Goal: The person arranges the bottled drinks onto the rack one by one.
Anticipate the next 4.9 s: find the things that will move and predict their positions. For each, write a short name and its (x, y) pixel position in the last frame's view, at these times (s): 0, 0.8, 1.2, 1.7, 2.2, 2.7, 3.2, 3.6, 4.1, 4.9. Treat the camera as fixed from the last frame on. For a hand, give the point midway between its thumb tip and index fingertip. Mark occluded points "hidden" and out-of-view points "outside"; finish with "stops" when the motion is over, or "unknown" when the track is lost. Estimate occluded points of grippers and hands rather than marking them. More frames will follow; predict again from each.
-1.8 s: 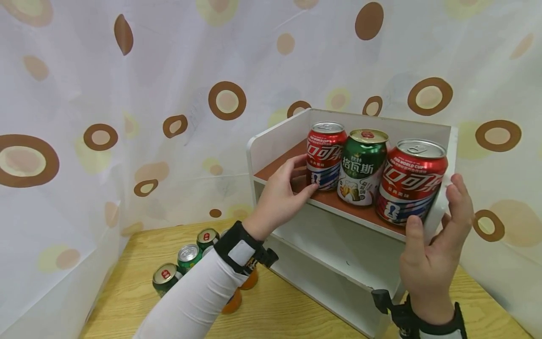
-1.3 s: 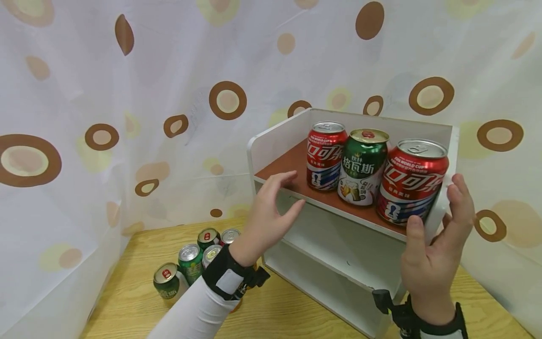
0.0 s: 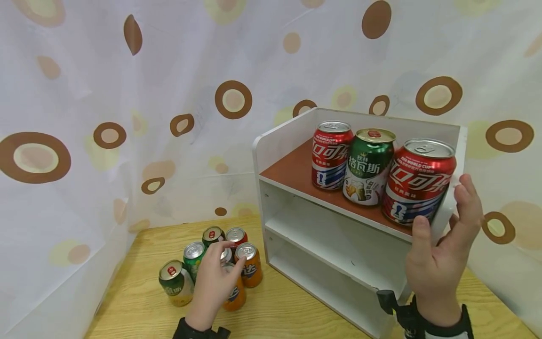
left hand: (247, 247) (240, 264) (239, 270) stops

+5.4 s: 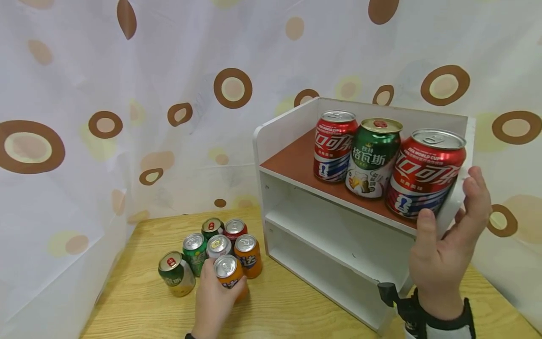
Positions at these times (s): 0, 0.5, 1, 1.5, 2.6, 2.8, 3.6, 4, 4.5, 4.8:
orange Fanta can: (229, 279) (227, 274) (227, 244) (235, 207) (259, 163) (263, 161) (269, 152) (275, 148) (279, 146) (280, 145)
left hand: (240, 264) (237, 257) (239, 230) (247, 195) (270, 154) (274, 151) (280, 139) (284, 136) (288, 132) (289, 131)

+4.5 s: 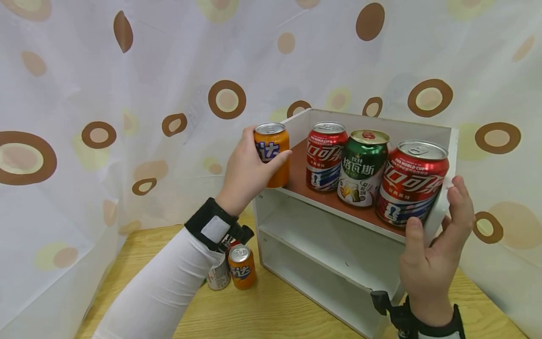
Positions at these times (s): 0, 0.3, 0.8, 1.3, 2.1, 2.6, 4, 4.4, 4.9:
orange Fanta can: (273, 155) (273, 154) (277, 153) (278, 153) (277, 152) (277, 152) (284, 150) (285, 151) (290, 150)
left hand: (281, 142) (282, 141) (286, 139) (287, 139) (282, 149) (282, 150) (290, 149) (291, 150) (296, 150)

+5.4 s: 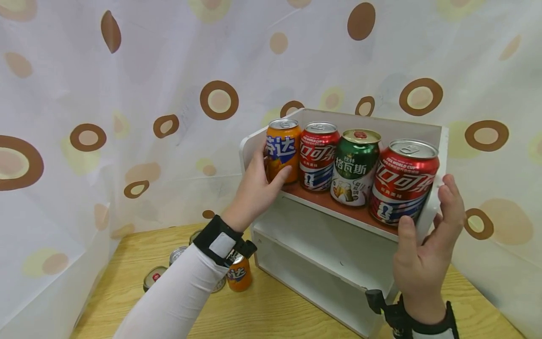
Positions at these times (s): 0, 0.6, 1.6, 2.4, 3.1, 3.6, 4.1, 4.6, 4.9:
left hand: (285, 152) (244, 192) (169, 244) (172, 271) (175, 274) (175, 278) (176, 277) (168, 274) (166, 268)

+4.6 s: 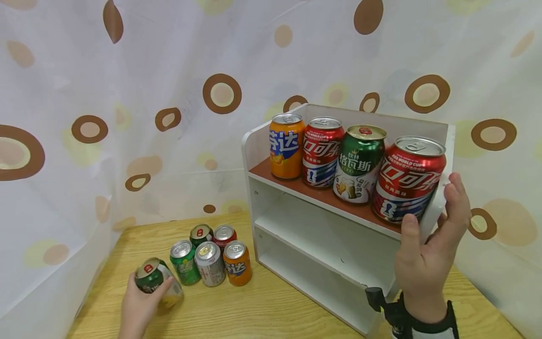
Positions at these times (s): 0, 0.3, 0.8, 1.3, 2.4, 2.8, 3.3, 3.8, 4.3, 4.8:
green and white kvass can: (158, 282) (155, 276) (167, 266) (187, 251) (248, 232) (261, 229) (271, 224) (280, 220) (285, 220) (287, 217)
left hand: (169, 268) (167, 262) (182, 250) (203, 232) (262, 218) (274, 216) (283, 212) (292, 209) (297, 210) (299, 207)

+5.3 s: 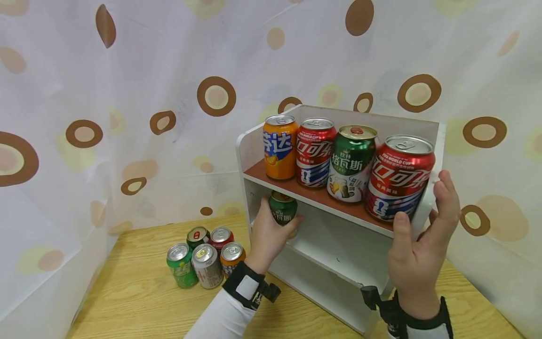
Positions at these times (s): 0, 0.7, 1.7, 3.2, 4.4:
green and white kvass can: (284, 215) (284, 213) (282, 213) (283, 214) (307, 223)
left hand: (296, 203) (295, 209) (293, 213) (291, 211) (314, 220)

